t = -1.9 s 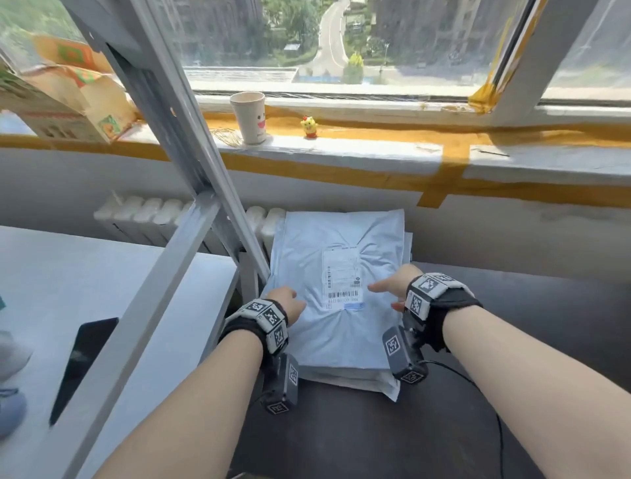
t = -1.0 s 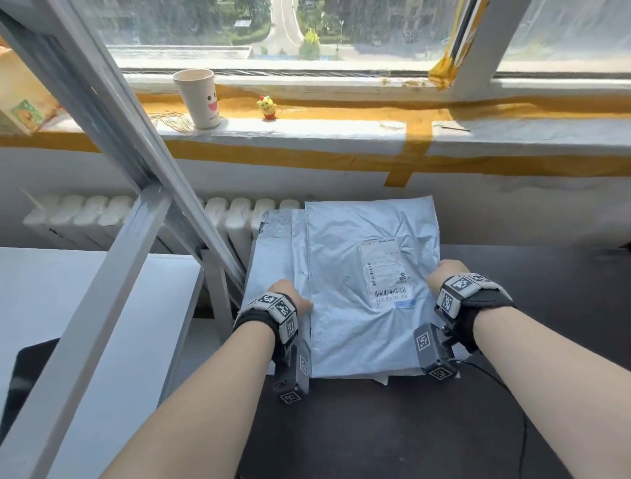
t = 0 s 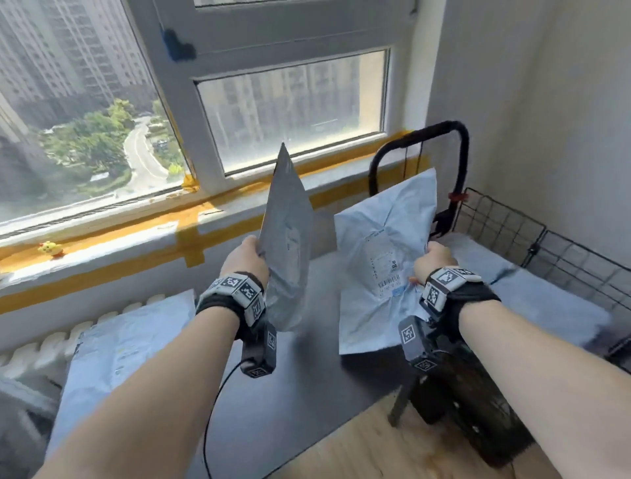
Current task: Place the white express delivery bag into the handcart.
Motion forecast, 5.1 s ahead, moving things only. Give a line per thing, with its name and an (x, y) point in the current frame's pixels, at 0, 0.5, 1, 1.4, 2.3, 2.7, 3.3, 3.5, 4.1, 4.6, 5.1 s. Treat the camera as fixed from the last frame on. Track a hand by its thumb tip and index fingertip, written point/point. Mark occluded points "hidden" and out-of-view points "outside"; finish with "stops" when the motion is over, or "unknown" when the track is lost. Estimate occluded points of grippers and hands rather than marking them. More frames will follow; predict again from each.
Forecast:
white express delivery bag: (383, 267) (596, 285) (584, 281) (520, 312) (516, 335) (518, 329) (527, 347) stops
white express delivery bag: (286, 242) (471, 214) (510, 231) (479, 244) (454, 262) (458, 257) (446, 253) stops
left hand: (256, 254)/(258, 247) (433, 214)/(433, 212) (479, 215)/(477, 211) (456, 222)/(454, 222) (455, 289)/(463, 280) (466, 273)/(464, 265) (478, 249)/(460, 237) (454, 267)/(434, 255) (248, 357)/(224, 341) (87, 430)/(69, 422) (74, 414)/(54, 417)
right hand: (422, 264)/(416, 263) outside (610, 272)/(610, 266) (556, 308)/(562, 314) (509, 323)/(515, 302) (522, 312)/(516, 297) (540, 263)/(530, 269) (516, 260)/(512, 269) (326, 312)/(324, 311) (193, 354)/(204, 362) (162, 347)/(173, 344)

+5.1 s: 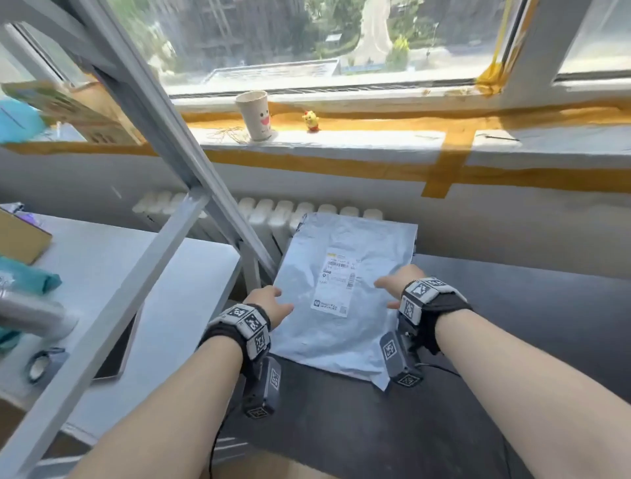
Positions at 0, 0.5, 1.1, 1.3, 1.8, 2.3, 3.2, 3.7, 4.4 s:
white express delivery bag: (340, 291) (331, 290) (322, 339) (364, 333) outside hidden outside outside outside
left hand: (291, 302)/(276, 288) (295, 314)/(285, 307) (303, 405)/(310, 388) (320, 394)/(336, 376) outside unknown
right hand: (375, 285)/(387, 290) (384, 274)/(384, 280) (360, 350)/(366, 349) (420, 368)/(426, 370) outside unknown

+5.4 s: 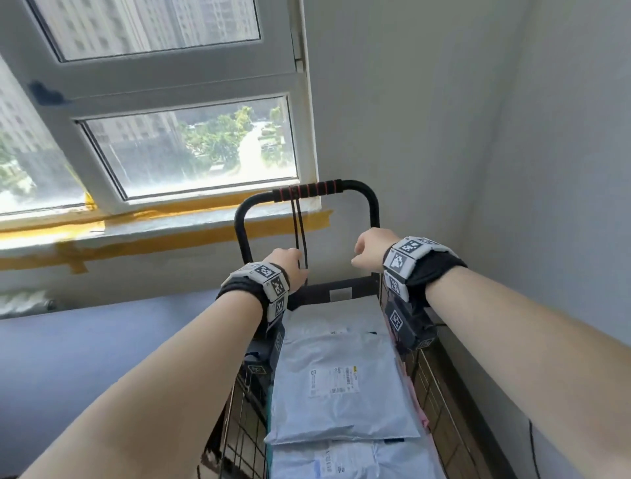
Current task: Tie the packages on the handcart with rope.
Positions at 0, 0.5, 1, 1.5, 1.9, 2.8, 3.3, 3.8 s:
dark elastic rope: (299, 232) (299, 232) (299, 232) (299, 232) (295, 214) (314, 261) (338, 361) (353, 370)
left hand: (305, 267)/(298, 258) (338, 214)/(321, 203) (293, 202)/(279, 193) (285, 217)/(273, 212) (301, 207)/(304, 213) (298, 276)/(305, 271) (323, 362)/(314, 357) (367, 348)/(365, 357)
right hand: (355, 257)/(359, 255) (380, 191)/(374, 196) (327, 198)/(324, 201) (291, 212)/(288, 209) (315, 246)/(314, 252) (344, 258)/(347, 248) (348, 311)/(343, 312) (345, 330)/(335, 324)

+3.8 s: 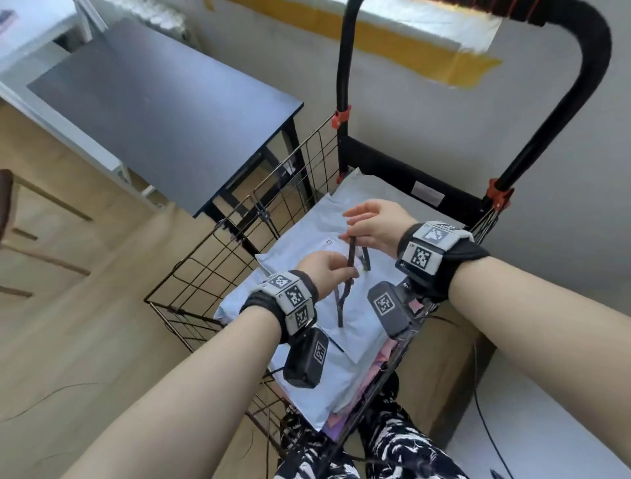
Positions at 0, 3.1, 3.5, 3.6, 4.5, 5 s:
dark elastic rope: (349, 272) (369, 242) (365, 243) (365, 247) (368, 265) (366, 270)
left hand: (356, 269)/(352, 275) (349, 287)/(347, 290) (387, 301)/(382, 300) (394, 301)/(390, 305) (426, 305)/(427, 309) (403, 293)/(413, 296)
right hand: (348, 235)/(343, 221) (385, 224)/(387, 220) (454, 273)/(456, 269) (464, 294)/(463, 295) (424, 317)/(423, 309) (450, 338)/(448, 343)

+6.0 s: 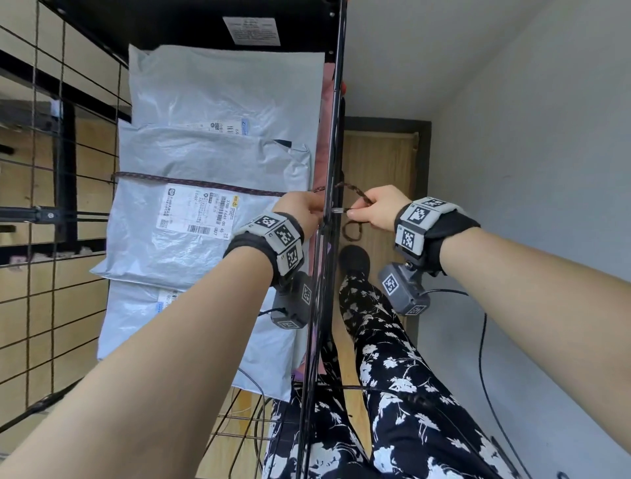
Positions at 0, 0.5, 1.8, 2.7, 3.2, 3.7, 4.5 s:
dark elastic rope: (261, 193) (260, 198) (244, 222) (116, 189) (207, 236) (153, 188) (213, 213)
left hand: (320, 213)/(328, 206) (313, 240)/(316, 237) (185, 232)/(191, 244) (92, 271)/(87, 266) (125, 281)/(130, 267) (129, 280)/(133, 271) (192, 264)/(190, 253)
right hand: (345, 211)/(350, 216) (341, 266)/(348, 258) (300, 197)/(299, 208) (95, 252)/(114, 253) (108, 246)/(120, 232) (101, 238)/(112, 232) (227, 233)/(278, 206)

